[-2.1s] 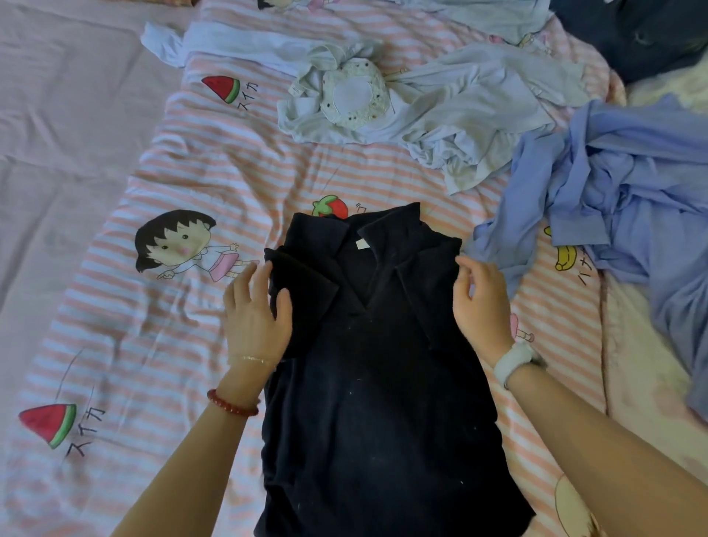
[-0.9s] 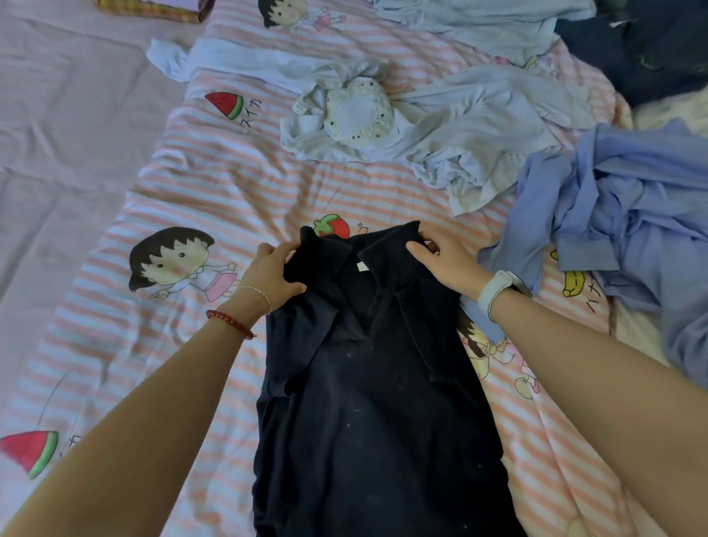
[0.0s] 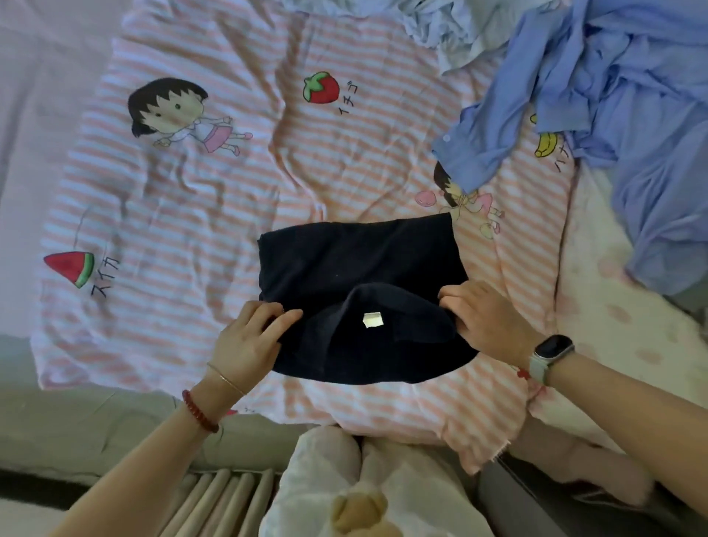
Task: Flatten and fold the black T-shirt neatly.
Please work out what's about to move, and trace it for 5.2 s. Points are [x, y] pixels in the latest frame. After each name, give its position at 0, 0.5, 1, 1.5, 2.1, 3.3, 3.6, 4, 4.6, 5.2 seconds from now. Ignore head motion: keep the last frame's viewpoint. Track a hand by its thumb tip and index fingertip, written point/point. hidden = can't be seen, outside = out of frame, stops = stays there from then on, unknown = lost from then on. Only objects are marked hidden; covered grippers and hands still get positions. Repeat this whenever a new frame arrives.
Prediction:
black collared T-shirt: [365, 299] [362, 297] [366, 299] [363, 295] [377, 292] [304, 308] [302, 304] [299, 301] [305, 304] [347, 272]
left hand: [268, 326]/[293, 304] [327, 366]/[322, 339] [303, 267]/[296, 243] [276, 219]/[262, 218] [375, 319]/[368, 272] [271, 292]/[241, 268] [262, 251]/[239, 230] [250, 226]/[240, 226] [283, 303]/[279, 297] [267, 276]/[253, 290]
right hand: [450, 308]/[439, 299] [433, 358]/[411, 347] [436, 262]/[466, 244] [461, 221]/[459, 223] [428, 269]/[439, 243] [300, 276]/[290, 247] [316, 236]/[308, 215] [323, 219]/[330, 213] [280, 236]/[290, 227] [400, 225]/[400, 229]

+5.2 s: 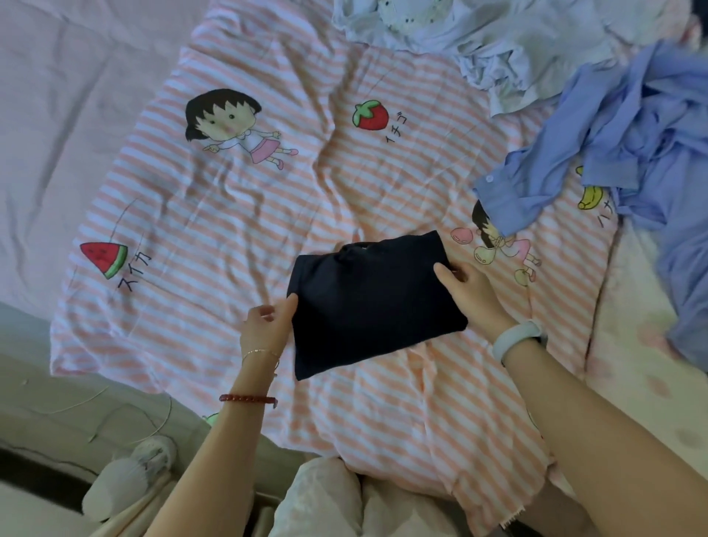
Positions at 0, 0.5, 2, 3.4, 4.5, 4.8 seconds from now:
black collared T-shirt: [374, 301] [377, 304] outside outside outside outside
left hand: [294, 295]/[275, 306] [316, 287]/[313, 297] outside outside outside outside
right hand: [436, 262]/[433, 266] [440, 268]/[436, 264] outside outside outside outside

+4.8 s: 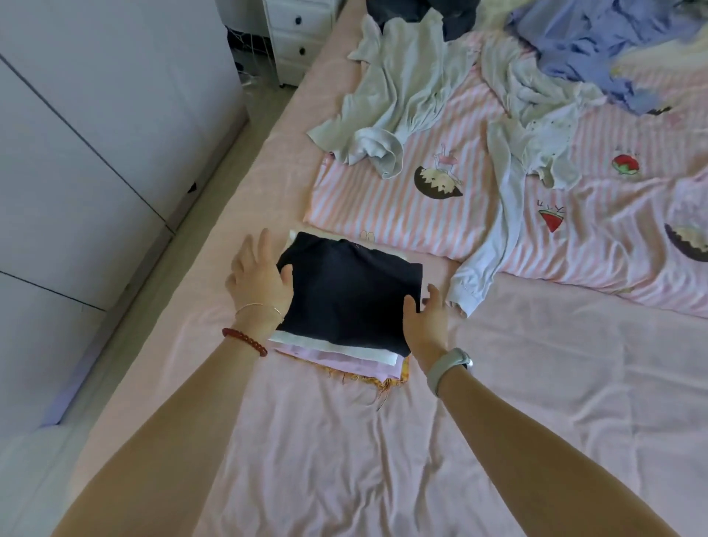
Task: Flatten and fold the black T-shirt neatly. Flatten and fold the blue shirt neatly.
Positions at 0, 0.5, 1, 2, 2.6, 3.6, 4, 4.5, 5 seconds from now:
black collared T-shirt: [348, 295] [344, 293] [374, 341] hidden hidden hidden hidden hidden hidden
left hand: [285, 266]/[266, 234] [333, 292]/[331, 256] [477, 510]/[469, 469] outside outside outside outside outside/[701, 10] [666, 21]/[651, 17]
right hand: [408, 295]/[426, 284] [376, 307]/[385, 276] outside outside outside outside outside outside outside

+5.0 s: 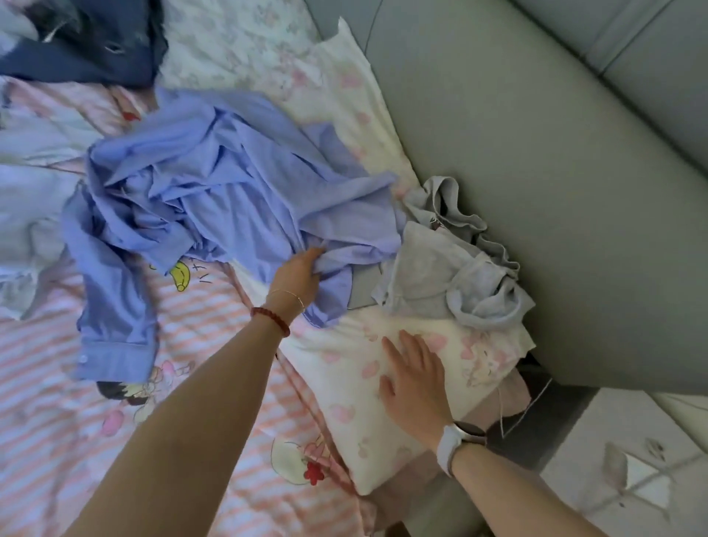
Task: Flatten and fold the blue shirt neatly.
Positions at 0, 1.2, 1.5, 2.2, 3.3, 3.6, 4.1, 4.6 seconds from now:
blue button-up shirt: [238, 199] [217, 405] [134, 512] outside outside outside outside hidden
left hand: [313, 267]/[316, 242] [201, 536]/[177, 505] outside outside outside/[116, 523] outside/[170, 514] unknown
right hand: [383, 371]/[384, 335] [231, 472]/[221, 423] outside outside outside outside outside unknown

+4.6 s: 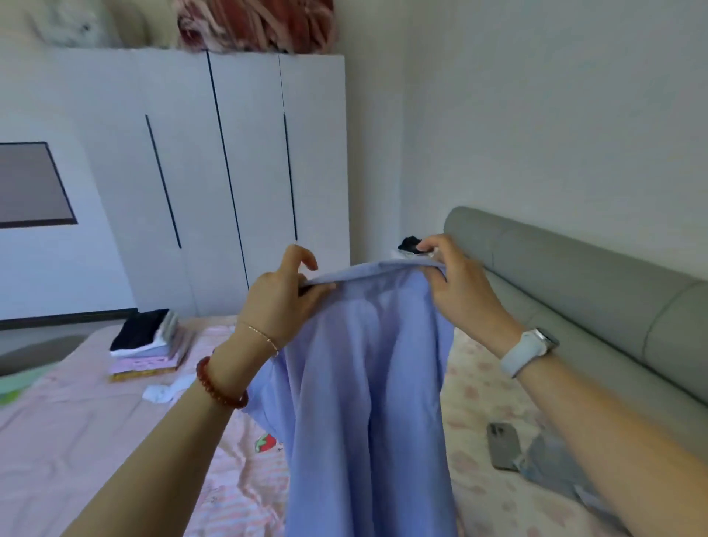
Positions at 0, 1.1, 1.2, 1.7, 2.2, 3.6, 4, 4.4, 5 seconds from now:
blue button-up shirt: [365, 404] [300, 372] [294, 382] [215, 380] [236, 485] [250, 509] [248, 517] [205, 523] [207, 527]
left hand: [334, 276]/[310, 267] [156, 174]/[167, 178] [148, 191]/[149, 201] [150, 269]/[143, 278] [199, 426]/[188, 418] outside outside outside outside
right hand: [424, 263]/[416, 247] [377, 175]/[361, 170] [368, 186]/[360, 181] [242, 251]/[245, 249] [247, 402]/[252, 389] outside outside outside outside

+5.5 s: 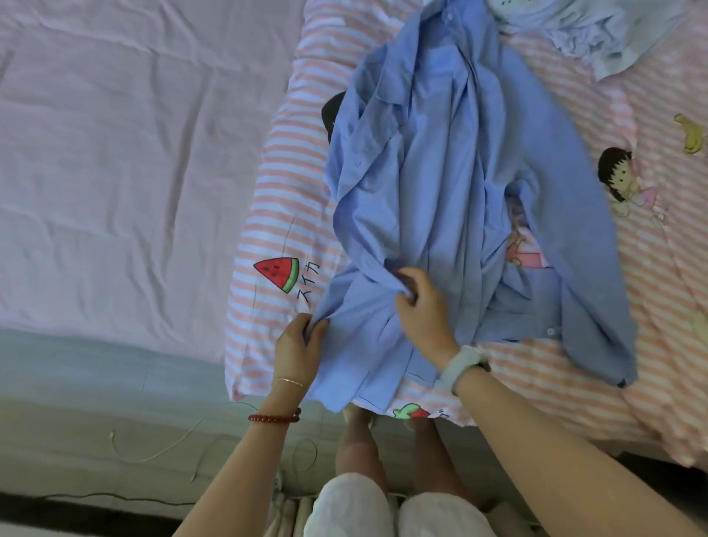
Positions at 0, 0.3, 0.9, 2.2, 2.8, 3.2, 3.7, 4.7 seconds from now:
blue button-up shirt: [454, 205] [451, 201] [440, 198] [416, 147] [425, 126] [438, 105] [429, 117] [430, 107]
left hand: [320, 323]/[315, 338] [311, 337]/[311, 330] [360, 107]/[338, 101] [364, 77]/[354, 60] outside/[428, 6] [469, 33]/[471, 15] outside outside
right hand: [403, 292]/[397, 273] [466, 303]/[457, 301] [432, 87]/[423, 89] outside/[402, 8] [453, 60]/[447, 70] outside [491, 10]/[498, 15] outside

